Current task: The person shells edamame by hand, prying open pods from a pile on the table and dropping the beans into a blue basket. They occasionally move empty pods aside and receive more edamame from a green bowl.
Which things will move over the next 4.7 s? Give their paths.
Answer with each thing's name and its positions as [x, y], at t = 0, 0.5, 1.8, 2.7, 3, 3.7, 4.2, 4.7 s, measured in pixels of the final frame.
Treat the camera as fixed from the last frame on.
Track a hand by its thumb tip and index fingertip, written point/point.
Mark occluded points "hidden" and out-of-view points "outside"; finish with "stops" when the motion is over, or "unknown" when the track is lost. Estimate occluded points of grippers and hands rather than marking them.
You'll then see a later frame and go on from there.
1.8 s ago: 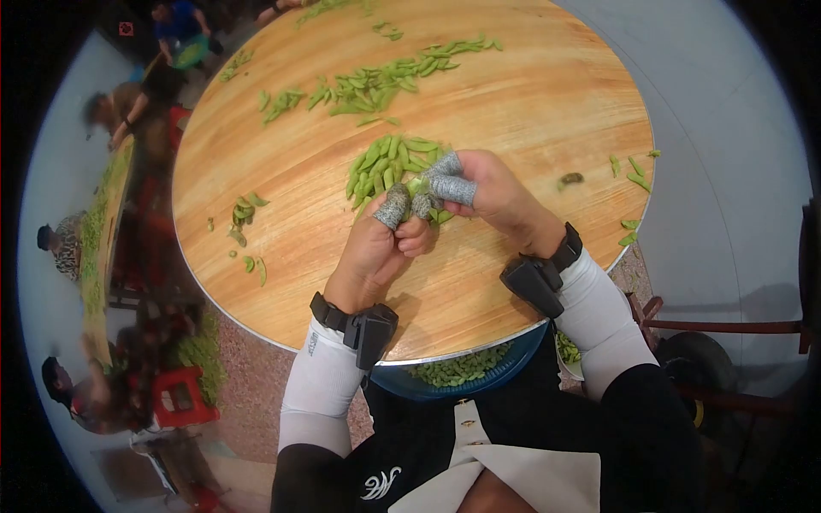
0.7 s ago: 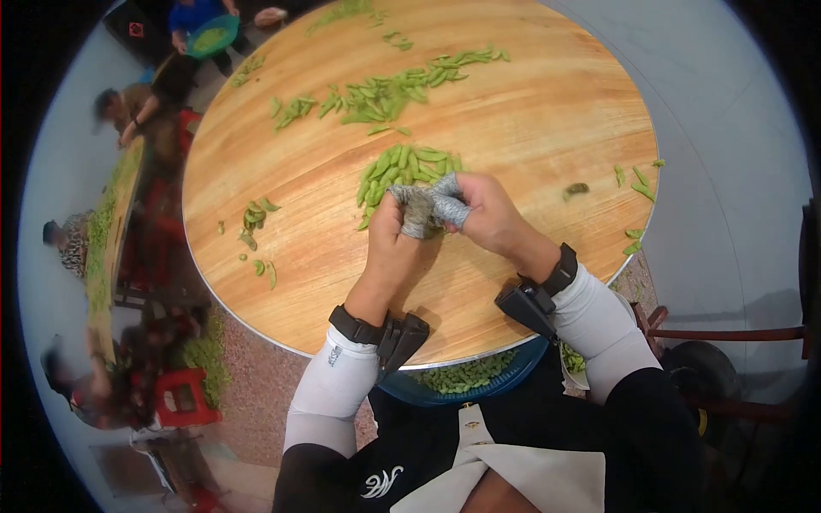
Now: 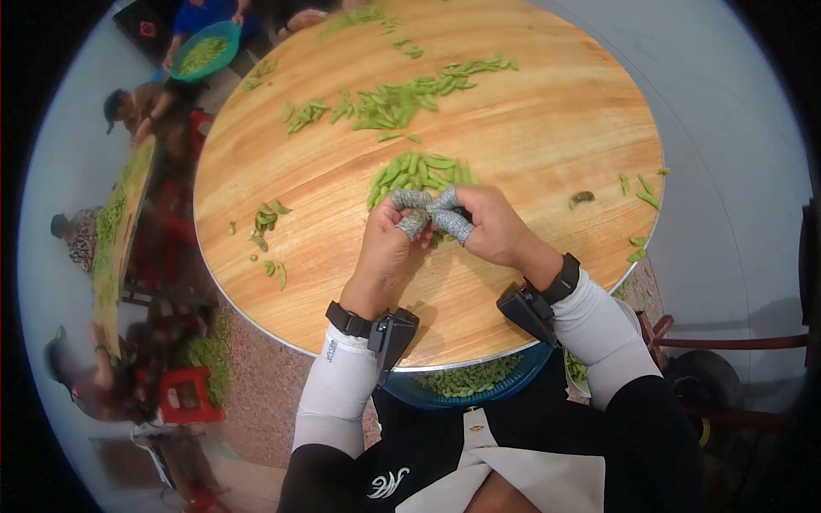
green edamame pod: [428, 210] [437, 204] [443, 194] [437, 205] [439, 206] hidden hidden hidden
left hand: [427, 213]/[426, 200] [425, 212]/[428, 200] [441, 218]/[445, 209] [433, 220]/[428, 200] [432, 218]/[426, 201] [313, 206]/[293, 184] [425, 227]/[414, 211] [434, 200]/[428, 188]
right hand: [441, 216]/[440, 214] [447, 202]/[446, 205] [455, 186]/[446, 187] [448, 201]/[447, 210] [449, 204]/[450, 214] [453, 189]/[447, 194] [452, 190]/[448, 194] [446, 200]/[444, 202]

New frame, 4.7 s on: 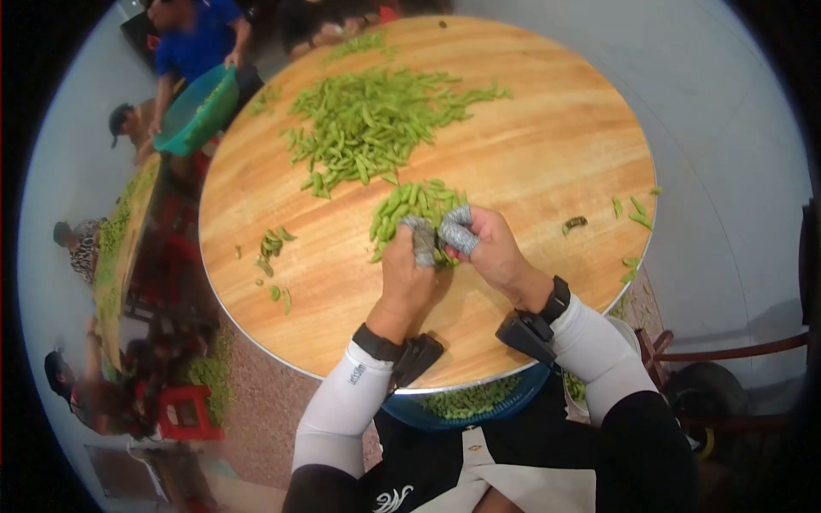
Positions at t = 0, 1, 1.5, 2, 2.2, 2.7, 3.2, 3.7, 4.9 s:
green edamame pod: [436, 233] [429, 238] [528, 240] stops
left hand: [433, 232]/[427, 220] [424, 243]/[431, 235] [432, 282]/[430, 271] [433, 280]/[420, 269] [438, 272]/[423, 267] [434, 252]/[425, 227] [431, 251]/[442, 252] [441, 250]/[445, 245] [443, 253]/[451, 250]
right hand: [444, 232]/[442, 234] [442, 241]/[441, 239] [571, 223]/[571, 210] [516, 272]/[513, 264] [486, 245]/[482, 240] [462, 234]/[451, 234] [459, 236]/[450, 234] [461, 232]/[451, 232] [458, 239]/[452, 242]

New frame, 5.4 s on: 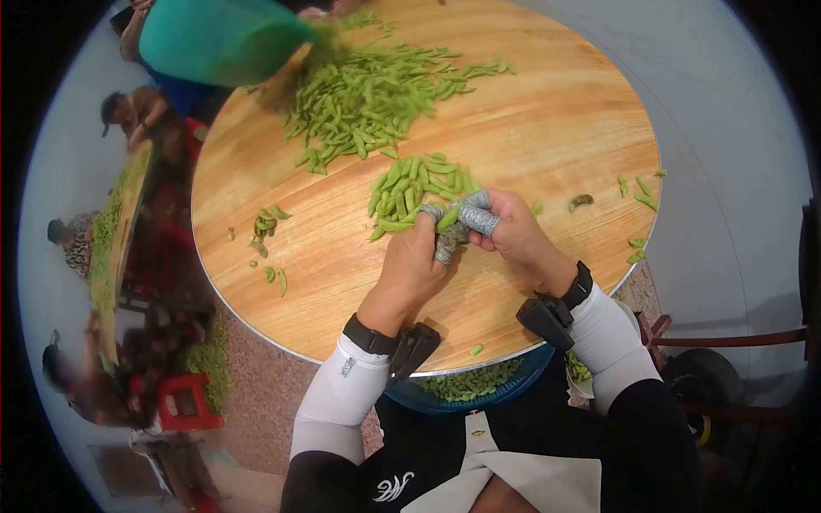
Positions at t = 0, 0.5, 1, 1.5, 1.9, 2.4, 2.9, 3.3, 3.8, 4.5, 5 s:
left hand: [450, 235]/[442, 219] [440, 216]/[453, 228] [458, 225]/[452, 219] [437, 209]/[448, 224] [442, 231]/[448, 228] [436, 232]/[440, 223] [443, 221]/[447, 217] [437, 232]/[438, 226] [461, 307]/[474, 291] [434, 221]/[443, 215] [425, 216]/[427, 205]
right hand: [462, 213]/[458, 217] [461, 216]/[454, 213] [462, 213]/[456, 214] [463, 218]/[461, 222] [458, 236]/[459, 231] [461, 231]/[456, 226] [459, 221]/[458, 226] [474, 214]/[470, 213] [531, 175]/[526, 164] [513, 173]/[508, 169] [487, 188]/[478, 187]

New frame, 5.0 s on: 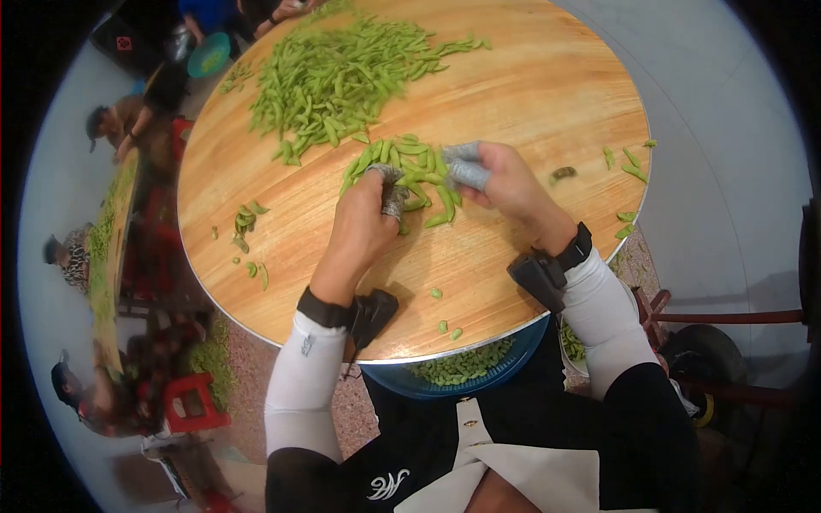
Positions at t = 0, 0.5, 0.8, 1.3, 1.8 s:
left hand: [393, 199]/[393, 188] [423, 217]/[432, 216] [419, 213]/[412, 199] [419, 223]/[404, 213] [389, 186]/[403, 202]
right hand: [453, 165]/[445, 165] [438, 181]/[431, 182] [436, 182]/[435, 190] [432, 188]/[431, 192] [425, 190]/[426, 191]

